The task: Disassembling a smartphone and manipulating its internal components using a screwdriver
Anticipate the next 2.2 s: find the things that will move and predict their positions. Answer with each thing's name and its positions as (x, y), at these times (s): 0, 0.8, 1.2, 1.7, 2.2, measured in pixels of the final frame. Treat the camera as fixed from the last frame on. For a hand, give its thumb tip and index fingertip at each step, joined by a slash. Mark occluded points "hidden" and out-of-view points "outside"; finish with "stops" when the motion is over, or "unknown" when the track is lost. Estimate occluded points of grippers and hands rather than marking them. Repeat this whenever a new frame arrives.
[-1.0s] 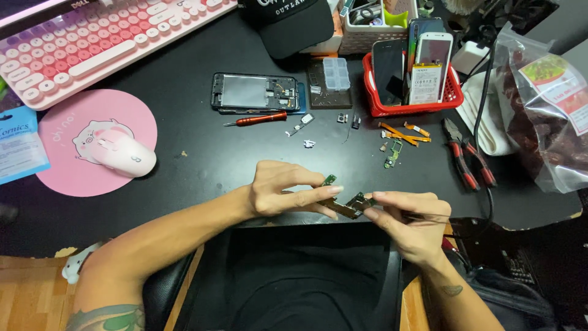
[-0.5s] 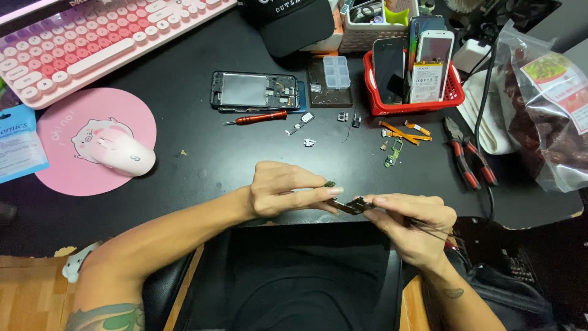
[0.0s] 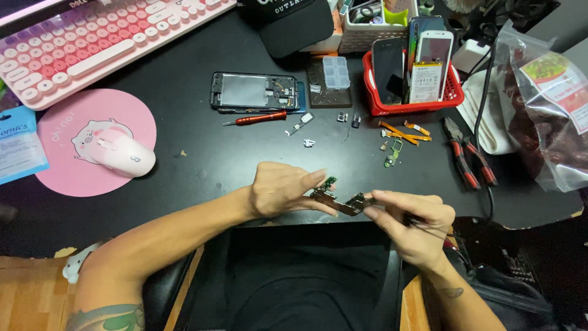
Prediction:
thin black tweezers: (423, 225) (422, 222) (421, 220) (420, 219) (418, 210)
left hand: (331, 203)/(326, 173) (330, 223)/(332, 185) (330, 223)/(332, 187) (329, 224)/(332, 188) (325, 219)/(324, 185)

